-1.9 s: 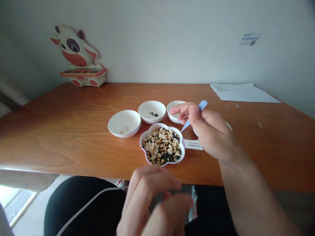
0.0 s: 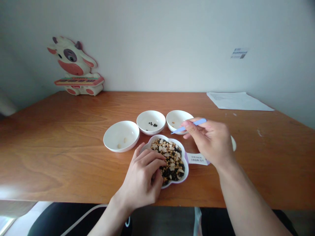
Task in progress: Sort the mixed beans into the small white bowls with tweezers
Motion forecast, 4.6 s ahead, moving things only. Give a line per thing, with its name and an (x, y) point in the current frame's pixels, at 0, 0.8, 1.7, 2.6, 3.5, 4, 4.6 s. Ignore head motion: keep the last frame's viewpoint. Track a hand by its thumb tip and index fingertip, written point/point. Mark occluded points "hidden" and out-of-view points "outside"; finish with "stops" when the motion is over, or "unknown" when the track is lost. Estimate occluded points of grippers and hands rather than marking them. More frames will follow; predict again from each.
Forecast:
light purple tweezers: (188, 127) (179, 129) (169, 137) (171, 133) (180, 129) (176, 146) (173, 147)
left hand: (159, 170)/(169, 168) (158, 169)/(169, 168) (157, 171)/(168, 168) (159, 170)/(168, 169) (153, 166)/(161, 170) (152, 166)/(159, 172) (152, 166)/(160, 172)
right hand: (184, 123)/(181, 126) (175, 131)/(173, 131) (165, 137)/(163, 140) (167, 132)/(165, 132) (176, 128)/(176, 129) (170, 146)/(172, 150) (169, 147)/(170, 152)

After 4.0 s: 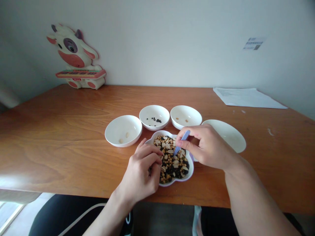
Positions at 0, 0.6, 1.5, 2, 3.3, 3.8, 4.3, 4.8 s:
light purple tweezers: (182, 142) (179, 144) (187, 117) (177, 115) (181, 139) (181, 139) (191, 121) (179, 113)
black bean: hidden hidden (167, 121) (155, 125) stops
black bean: hidden hidden hidden hidden hidden hidden (171, 131) (164, 119)
right hand: (175, 142)/(177, 147) (174, 143)/(175, 149) (185, 113)/(184, 116) (175, 113)/(174, 115) (177, 137)/(180, 144) (176, 137)/(179, 143) (188, 117)/(187, 121) (176, 109)/(175, 113)

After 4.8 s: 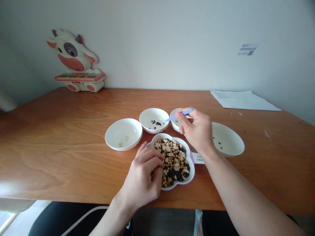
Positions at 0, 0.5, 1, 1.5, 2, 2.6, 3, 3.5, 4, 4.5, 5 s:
light purple tweezers: (179, 116) (190, 129) (181, 144) (180, 144) (181, 143) (197, 124) (184, 118) (186, 123) (184, 148) (191, 151) (192, 145)
black bean: hidden hidden hidden hidden hidden (175, 136) (167, 125) hidden hidden hidden hidden
right hand: (176, 112)/(175, 116) (186, 128)/(186, 133) (176, 142)/(179, 148) (175, 143)/(178, 149) (176, 141)/(178, 147) (195, 120)/(193, 122) (182, 114)/(181, 118) (182, 121)/(180, 124) (179, 147)/(179, 153) (186, 151)/(186, 153) (186, 145)/(186, 148)

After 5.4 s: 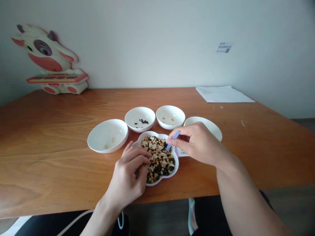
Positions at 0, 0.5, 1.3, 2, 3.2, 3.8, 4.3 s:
light purple tweezers: (173, 140) (174, 140) (192, 115) (195, 115) (175, 131) (174, 133) (187, 118)
right hand: (168, 141)/(169, 145) (168, 139)/(169, 143) (189, 113)/(186, 115) (191, 111)/(191, 114) (172, 130)/(172, 134) (171, 131)/(171, 136) (184, 116)/(183, 118)

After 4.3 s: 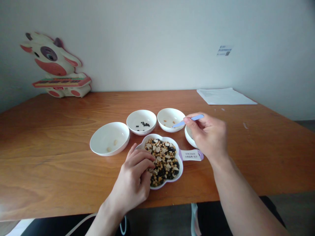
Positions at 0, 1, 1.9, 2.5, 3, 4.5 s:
light purple tweezers: (188, 121) (174, 140) (173, 141) (172, 142) stops
right hand: (185, 119)/(184, 121) (169, 139)/(170, 142) (168, 140)/(169, 143) (168, 141)/(168, 144) stops

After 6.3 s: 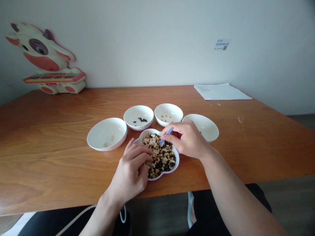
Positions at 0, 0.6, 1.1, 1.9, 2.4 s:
light purple tweezers: (166, 136) (166, 135) (168, 133) (168, 133) (170, 130)
right hand: (162, 136)/(163, 139) (162, 136)/(162, 139) (164, 133)/(165, 136) (164, 132)/(164, 136) (166, 129)/(166, 132)

